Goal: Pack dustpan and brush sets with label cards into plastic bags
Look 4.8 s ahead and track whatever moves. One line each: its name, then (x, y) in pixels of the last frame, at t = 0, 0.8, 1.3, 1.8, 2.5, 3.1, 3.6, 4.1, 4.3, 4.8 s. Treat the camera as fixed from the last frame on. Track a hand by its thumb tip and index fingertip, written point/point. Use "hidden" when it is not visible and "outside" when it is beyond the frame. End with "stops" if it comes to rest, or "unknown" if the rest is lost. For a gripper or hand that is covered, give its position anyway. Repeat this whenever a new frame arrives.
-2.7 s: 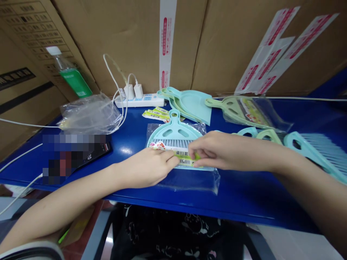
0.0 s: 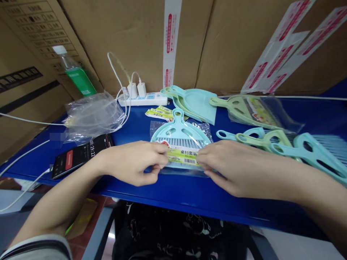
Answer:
left hand: (154, 170)/(152, 177) (160, 157)/(156, 164) (161, 152)/(159, 156) (158, 149)/(166, 150) (162, 155)/(173, 154) (139, 146)/(153, 155) (158, 148)/(149, 154) (151, 148)/(151, 146) stops

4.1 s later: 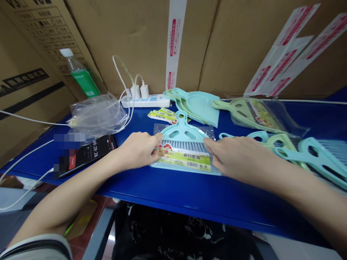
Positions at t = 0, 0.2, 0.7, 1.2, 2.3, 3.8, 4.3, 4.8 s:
left hand: (153, 149)/(153, 147) (153, 149)/(153, 148) (155, 149)/(152, 148) (157, 148)/(152, 148) (154, 148)/(151, 148) (157, 146)/(155, 147) (165, 159)/(177, 156) (149, 154)/(165, 155)
right hand: (217, 152)/(212, 154) (216, 152)/(210, 152) (216, 151)/(211, 152) (219, 148)/(214, 149) (219, 154)/(225, 162) (210, 149)/(207, 152) (198, 157)/(185, 159) unknown

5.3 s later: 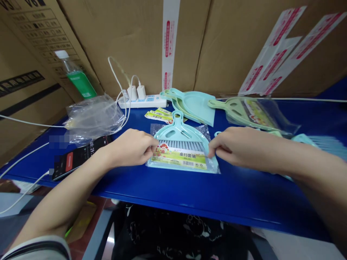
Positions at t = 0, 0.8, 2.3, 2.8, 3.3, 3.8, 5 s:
left hand: (146, 148)/(147, 157) (151, 149)/(150, 149) (153, 145)/(148, 143) (151, 146)/(148, 144) (150, 145)/(149, 143) (165, 151)/(159, 147) (155, 153)/(168, 157)
right hand: (218, 149)/(210, 159) (209, 151)/(206, 150) (199, 156)/(212, 160) (211, 156)/(222, 156) (212, 152)/(213, 158) (191, 151)/(197, 156) (191, 153)/(199, 154)

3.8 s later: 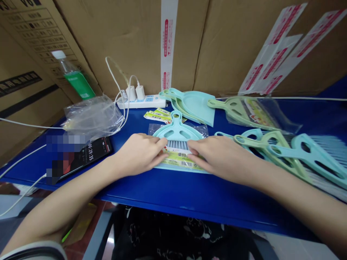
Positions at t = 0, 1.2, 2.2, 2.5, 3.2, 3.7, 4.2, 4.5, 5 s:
left hand: (165, 152)/(158, 149) (154, 154)/(167, 158) (147, 149)/(148, 146) stops
right hand: (191, 152)/(197, 158) (191, 154)/(199, 155) (209, 156)/(211, 160) stops

